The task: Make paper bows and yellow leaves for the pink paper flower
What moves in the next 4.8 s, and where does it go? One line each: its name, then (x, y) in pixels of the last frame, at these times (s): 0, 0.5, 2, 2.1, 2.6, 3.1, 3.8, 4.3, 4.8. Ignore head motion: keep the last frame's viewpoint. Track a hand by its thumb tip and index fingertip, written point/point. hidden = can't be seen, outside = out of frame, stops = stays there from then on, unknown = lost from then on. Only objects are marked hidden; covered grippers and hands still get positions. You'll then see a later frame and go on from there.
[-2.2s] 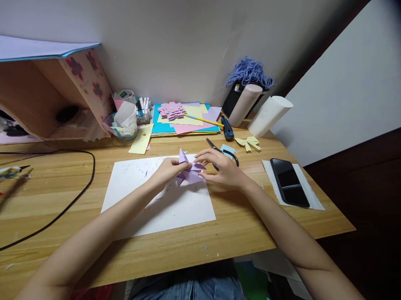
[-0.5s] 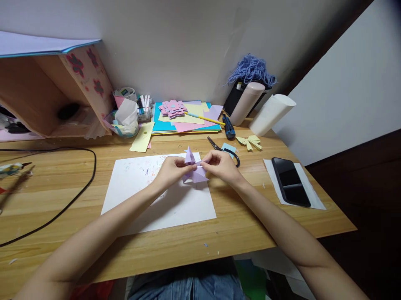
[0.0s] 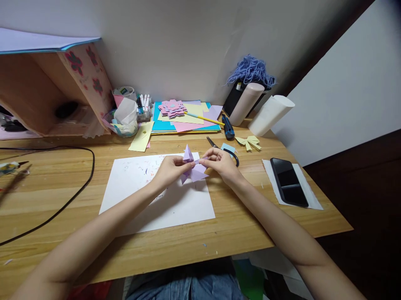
left hand: (197, 163)/(194, 168) (193, 162)/(193, 169) (196, 169)/(195, 170) (195, 170)/(193, 171) (193, 164)/(191, 167) (199, 171)/(197, 166) stops
right hand: (200, 162)/(204, 159) (199, 161)/(201, 160) (203, 165)/(197, 160) (203, 166)/(197, 160) (199, 172)/(196, 157) (197, 171)/(194, 163) (200, 166)/(199, 164) (199, 169)/(200, 168) (198, 166)/(203, 170)

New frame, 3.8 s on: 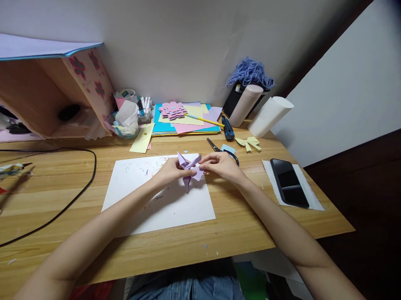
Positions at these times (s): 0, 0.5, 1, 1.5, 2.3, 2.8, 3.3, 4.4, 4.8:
left hand: (197, 172)/(195, 169) (197, 172)/(194, 173) (197, 173)/(193, 174) (198, 173)/(192, 175) (195, 165)/(192, 169) (195, 166)/(192, 168) (195, 164)/(193, 168) (197, 169)/(194, 171) (197, 169)/(195, 171)

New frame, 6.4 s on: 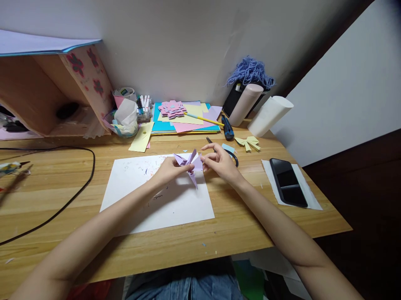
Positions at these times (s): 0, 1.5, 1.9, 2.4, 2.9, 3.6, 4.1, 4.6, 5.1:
right hand: (202, 158)/(201, 152) (195, 166)/(198, 163) (194, 166)/(199, 154) (195, 163)/(195, 164) (194, 167)/(194, 166) (199, 168)/(196, 170) (195, 169)/(195, 167) (194, 166)/(194, 164) (198, 169)/(189, 166)

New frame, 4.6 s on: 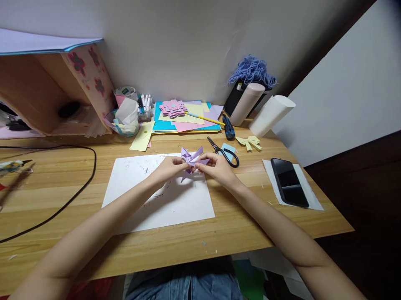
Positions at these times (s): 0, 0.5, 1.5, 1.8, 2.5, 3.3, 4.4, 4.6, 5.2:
right hand: (195, 165)/(195, 163) (198, 168)/(190, 165) (195, 168)/(193, 167) (195, 174)/(193, 172) (195, 168)/(194, 172) (197, 172)/(192, 171) (196, 167)/(195, 169) (196, 166)/(195, 170) (196, 164)/(194, 166)

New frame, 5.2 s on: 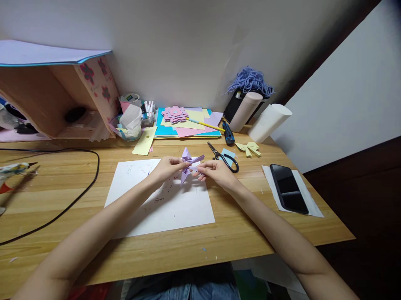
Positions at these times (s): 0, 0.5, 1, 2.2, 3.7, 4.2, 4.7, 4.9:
purple paper bow: (189, 163) (189, 163) (190, 154) (184, 163) (177, 137) (186, 145) stops
black-handled scissors: (222, 157) (222, 157) (222, 157) (222, 157) (205, 173) stops
left hand: (191, 163)/(188, 171) (195, 167)/(192, 174) (196, 167)/(190, 156) (192, 165)/(191, 165) (187, 135)/(186, 139) (196, 146)/(194, 151) stops
right hand: (196, 169)/(195, 171) (196, 169)/(196, 170) (204, 163)/(204, 162) (197, 166)/(199, 161) (211, 169)/(196, 181) (211, 167)/(198, 177) (208, 172)/(198, 179) (208, 174)/(197, 179)

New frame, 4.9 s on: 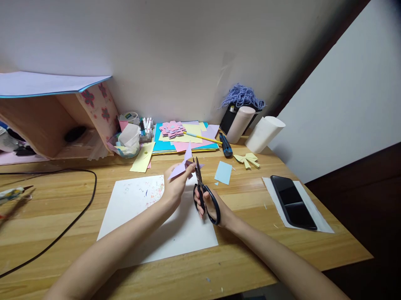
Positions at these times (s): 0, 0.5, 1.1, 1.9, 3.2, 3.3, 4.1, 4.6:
purple paper bow: (185, 164) (184, 163) (203, 193) (197, 175) (180, 167) (179, 167) (180, 166) (173, 160)
black-handled scissors: (202, 192) (203, 190) (217, 177) (224, 177) (204, 196) stops
left hand: (195, 164)/(194, 170) (194, 163)/(193, 170) (195, 195)/(203, 197) (197, 175)/(204, 180) (191, 171)/(190, 174) (190, 171)/(190, 174) (190, 170)/(190, 173) (182, 160)/(181, 161)
right hand: (207, 194)/(197, 198) (205, 196)/(196, 198) (203, 184)/(207, 182) (208, 176)/(214, 176) (211, 197)/(199, 205) (211, 198)/(199, 205) (204, 204)/(200, 204) (208, 201)/(199, 205)

